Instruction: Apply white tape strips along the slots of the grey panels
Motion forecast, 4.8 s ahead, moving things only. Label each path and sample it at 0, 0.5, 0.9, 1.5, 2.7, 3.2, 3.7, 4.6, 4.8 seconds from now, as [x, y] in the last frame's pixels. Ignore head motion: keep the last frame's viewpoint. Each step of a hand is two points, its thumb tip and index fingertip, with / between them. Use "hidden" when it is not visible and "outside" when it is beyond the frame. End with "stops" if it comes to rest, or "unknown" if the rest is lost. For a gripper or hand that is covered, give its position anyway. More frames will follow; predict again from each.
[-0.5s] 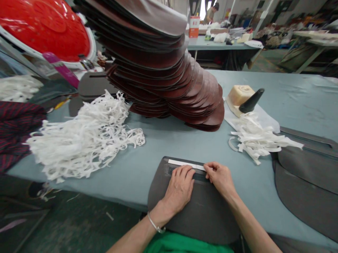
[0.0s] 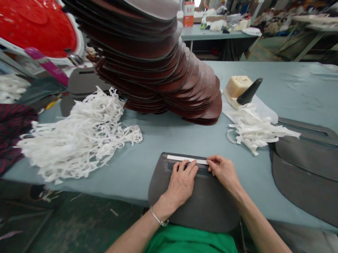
grey slotted panel with brown underside: [193, 195] [193, 195] [193, 195] [193, 195] [189, 195] [190, 198] [190, 195] [187, 185] [179, 178]
white tape strip: [189, 160] [189, 159] [189, 160] [187, 160] [181, 159] [189, 163] [187, 161] [184, 154] [175, 152]
left hand: [192, 175]/[199, 169] [191, 175]/[199, 169] [192, 176]/[200, 169] [161, 165]/[158, 157] [163, 160]/[169, 153] [163, 161]/[170, 153] [167, 164]/[175, 157] [185, 166]/[187, 156] [161, 154]/[165, 150]
right hand: [207, 160]/[206, 161] [211, 161]/[211, 162] [211, 162]/[210, 161] [195, 157]/[193, 155] [187, 165]/[183, 159] [223, 177]/[217, 169] [191, 167]/[185, 159] [203, 163]/[198, 161] [180, 146]/[177, 147]

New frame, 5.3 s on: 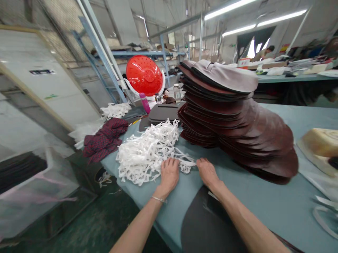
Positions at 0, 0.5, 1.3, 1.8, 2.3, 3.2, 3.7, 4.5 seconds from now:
white tape strip: [187, 162] [204, 183] [235, 231] [245, 239] [248, 237] [249, 237] [250, 250] [246, 236]
left hand: [177, 167]/[180, 161] [194, 178]/[199, 174] [226, 219]/[223, 227] [214, 211]/[211, 216] [211, 204]/[208, 208] [212, 200]/[212, 198] [221, 225]/[221, 232] [206, 205]/[207, 209]
right hand: [203, 164]/[198, 166] [214, 182]/[212, 186] [246, 236]/[247, 248] outside outside outside outside outside

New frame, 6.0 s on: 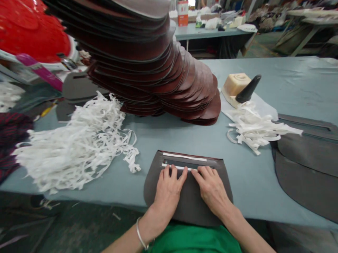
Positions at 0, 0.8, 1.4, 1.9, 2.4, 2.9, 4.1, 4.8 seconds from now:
grey slotted panel with brown underside: [189, 188] [178, 186] [179, 184] [179, 185] [177, 184] [178, 185] [173, 171] [173, 171]
white tape strip: [182, 168] [178, 164] [188, 169] [183, 165] [187, 167] [185, 165] [174, 168] [174, 168]
white tape strip: hidden hidden hidden hidden hidden hidden [136, 164] [167, 144]
left hand: [175, 180]/[185, 168] [155, 153]/[150, 141] [159, 161]/[162, 151] [162, 162]/[169, 154] [162, 162]/[170, 154] [165, 163]/[169, 154] [132, 152]/[125, 141] [162, 151]/[164, 141]
right hand: [204, 178]/[197, 170] [192, 172]/[192, 170] [169, 155]/[165, 153] [203, 185]/[196, 176] [209, 180]/[204, 176] [206, 189]/[200, 179] [136, 144]/[129, 140] [173, 147]/[172, 148]

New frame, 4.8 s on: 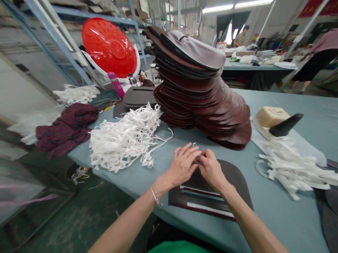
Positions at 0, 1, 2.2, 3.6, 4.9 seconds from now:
white tape strip: [196, 156] [197, 191] [197, 191] [188, 183] [199, 191]
left hand: [192, 160]/[195, 152] [173, 178]/[173, 181] [172, 185]/[178, 180] [176, 186]/[176, 177] [177, 186]/[181, 177]
right hand: [201, 160]/[199, 161] [223, 204]/[224, 208] [224, 204]/[226, 211] [204, 189]/[204, 191] [229, 211]/[223, 206]

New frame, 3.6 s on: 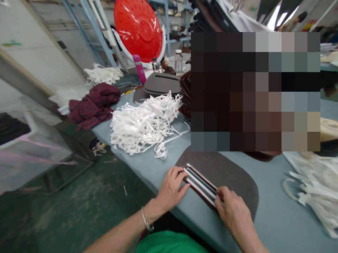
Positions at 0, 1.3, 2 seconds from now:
white tape strip: [201, 184] [213, 195] [206, 190]
left hand: [188, 184]/[190, 175] [188, 184]/[194, 176] [219, 217]/[227, 210]
right hand: [217, 195]/[217, 196] [246, 227]/[238, 219] [233, 212]/[230, 216]

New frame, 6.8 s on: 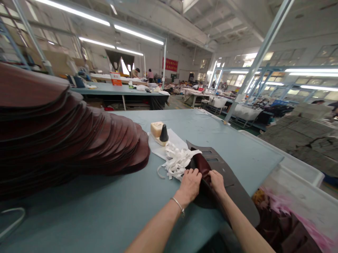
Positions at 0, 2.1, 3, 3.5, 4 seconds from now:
grey slotted panel with brown underside: [205, 179] outside outside outside outside
right hand: [208, 168]/[207, 170] [148, 226]/[148, 226] [150, 227]/[143, 219] [139, 252]/[140, 232] [161, 219]/[160, 208]

